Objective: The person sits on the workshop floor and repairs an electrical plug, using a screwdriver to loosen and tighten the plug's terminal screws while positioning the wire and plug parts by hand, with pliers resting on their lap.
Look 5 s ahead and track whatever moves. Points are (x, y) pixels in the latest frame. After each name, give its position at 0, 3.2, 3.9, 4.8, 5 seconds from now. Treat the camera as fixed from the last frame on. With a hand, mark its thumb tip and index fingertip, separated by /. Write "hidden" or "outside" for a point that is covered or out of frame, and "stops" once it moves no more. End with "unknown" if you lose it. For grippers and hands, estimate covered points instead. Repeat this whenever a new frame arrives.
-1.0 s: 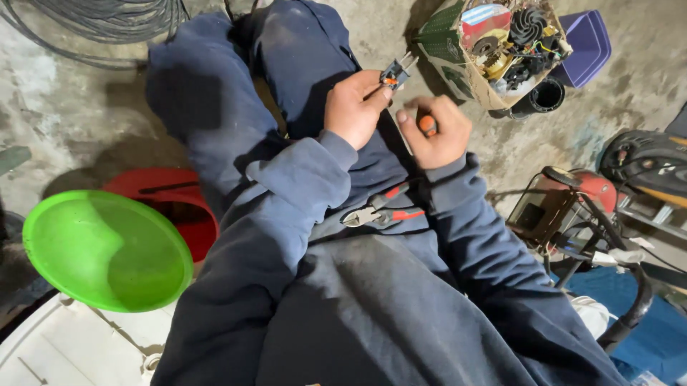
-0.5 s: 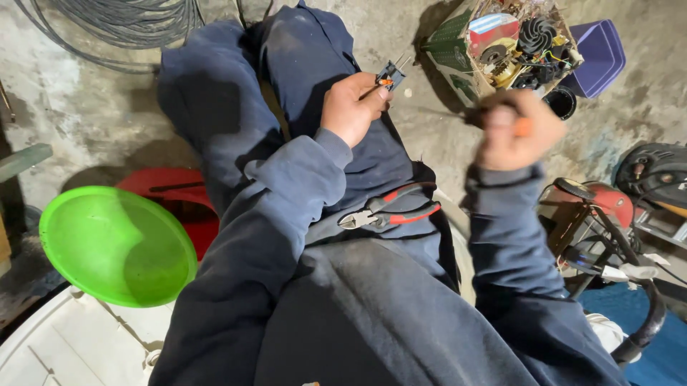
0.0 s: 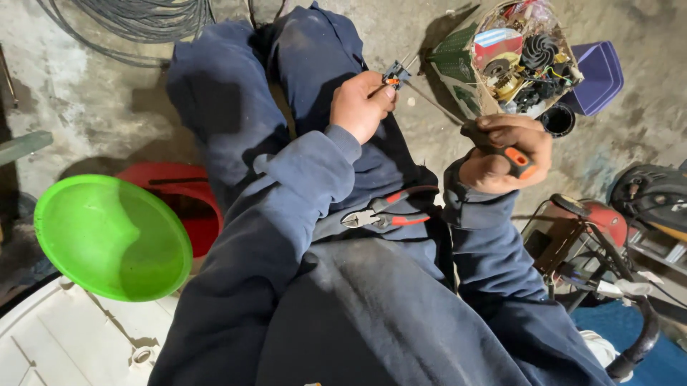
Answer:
grey electrical plug with cord: (396, 74) (409, 82) (409, 77) (402, 78) (397, 83)
orange and black screwdriver: (485, 139) (425, 50) (443, 116) (443, 115) (503, 126)
right hand: (503, 166)/(505, 134) (433, 22)/(453, 29) (424, 112)/(431, 99) (426, 108)/(429, 86) (528, 125)/(513, 107)

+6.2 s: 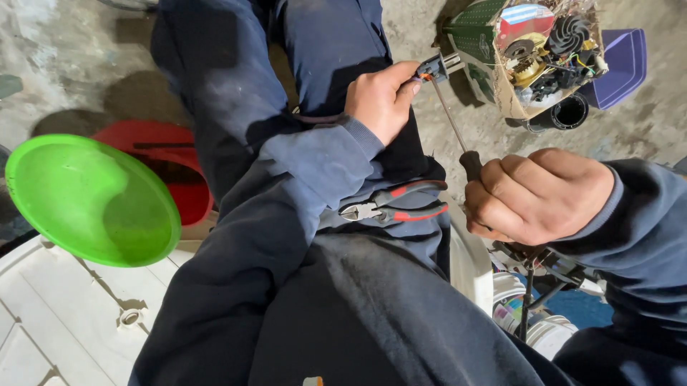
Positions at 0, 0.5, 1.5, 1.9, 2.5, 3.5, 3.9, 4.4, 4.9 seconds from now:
grey electrical plug with cord: (433, 70) (437, 75) (433, 79) (432, 78) (433, 78) (444, 81) (440, 86) (443, 81) (435, 78)
orange and black screwdriver: (471, 165) (482, 150) (390, 185) (390, 182) (397, 192) (404, 184) (462, 216) (446, 131) (438, 120)
left hand: (419, 82)/(421, 68) (419, 88)/(426, 72) (418, 87)/(421, 79) (417, 88)/(424, 80) (454, 90)/(410, 88) (457, 85)/(423, 97) (444, 70)/(421, 90) (423, 78)/(428, 87) (420, 78)/(421, 93)
right hand: (470, 187)/(478, 176) (484, 179)/(491, 162) (368, 195)/(394, 177) (361, 189)/(392, 175) (372, 191)/(407, 177) (396, 200)/(406, 178) (444, 208)/(442, 192) (438, 122)/(446, 98) (421, 102)/(431, 93)

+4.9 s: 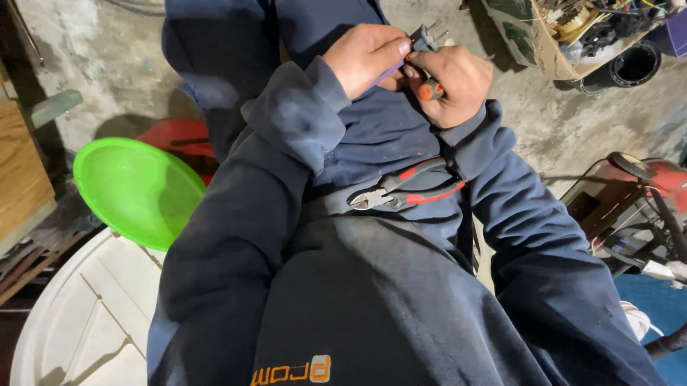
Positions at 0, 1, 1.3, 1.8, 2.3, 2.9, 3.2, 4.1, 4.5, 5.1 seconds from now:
grey electrical plug with cord: (422, 42) (418, 31) (415, 26) (416, 27) (408, 24) (401, 23) (384, 22) (228, 35) (232, 56) (226, 61)
orange and black screwdriver: (427, 88) (467, 50) (455, 42) (446, 37) (444, 33) (440, 37) (492, 21) (108, 121) outside outside
left hand: (406, 44)/(412, 61) (407, 40)/(402, 45) (405, 38)/(398, 38) (404, 37)/(402, 37) (395, 41)/(402, 31) (390, 42)/(390, 43) (375, 43)/(376, 44) (253, 30)/(258, 34) (242, 51)/(249, 59) (232, 57)/(237, 62)
right hand: (408, 71)/(415, 59) (434, 47)/(448, 26) (421, 48)/(431, 19) (411, 51)/(431, 16) (407, 45)/(426, 9) (405, 52)/(419, 2) (455, 30)/outside (98, 136)/(85, 117) outside outside

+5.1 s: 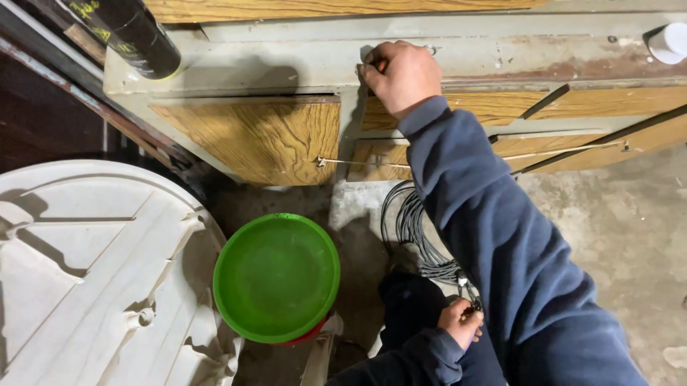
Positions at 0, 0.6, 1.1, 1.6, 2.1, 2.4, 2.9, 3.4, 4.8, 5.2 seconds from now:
grey electrical plug with cord: (473, 308) (476, 310) (478, 311) (563, 308) (571, 315) (570, 317) (574, 315) (580, 318) (571, 315) (564, 310)
orange and black screwdriver: (380, 66) (376, 77) (419, 131) (634, 373) (600, 363) (599, 361) (600, 355) (595, 352) (601, 341) outside
left hand: (481, 312)/(478, 316) (490, 314)/(490, 307) (486, 318)/(485, 321) (561, 321)/(558, 315) (554, 324)/(554, 316) (554, 324)/(555, 315) (554, 321)/(556, 308) (558, 324)/(560, 310) (556, 319)/(559, 312) (554, 317)/(559, 312)
right hand: (361, 69)/(371, 62) (364, 80)/(360, 71) (402, 131)/(413, 127) (606, 354)/(612, 349) (580, 340)/(588, 338) (581, 339)/(588, 338) (579, 334)/(588, 335) (578, 329)/(589, 340) (570, 329)/(580, 332) outside

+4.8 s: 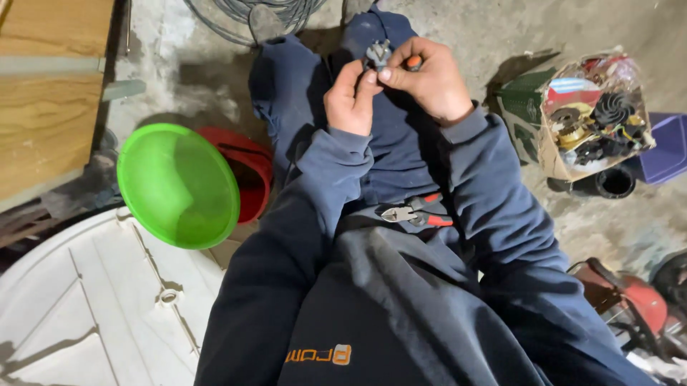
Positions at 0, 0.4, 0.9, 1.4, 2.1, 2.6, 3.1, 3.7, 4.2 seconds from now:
orange and black screwdriver: (412, 62) (526, 90) (485, 139) (442, 127) (429, 117) (430, 110) (424, 116) (407, 128) (400, 139)
left hand: (371, 73)/(371, 61) (368, 72)/(372, 60) (372, 69)/(375, 60) (375, 67)/(378, 61) (377, 72)/(384, 68) stops
right hand: (381, 75)/(393, 69) (527, 64)/(527, 58) (480, 143)/(516, 125) (441, 140)/(465, 132) (428, 124)/(450, 121) (438, 117)/(456, 112) (426, 132)/(444, 122) (404, 148)/(422, 131) (389, 151)/(414, 144)

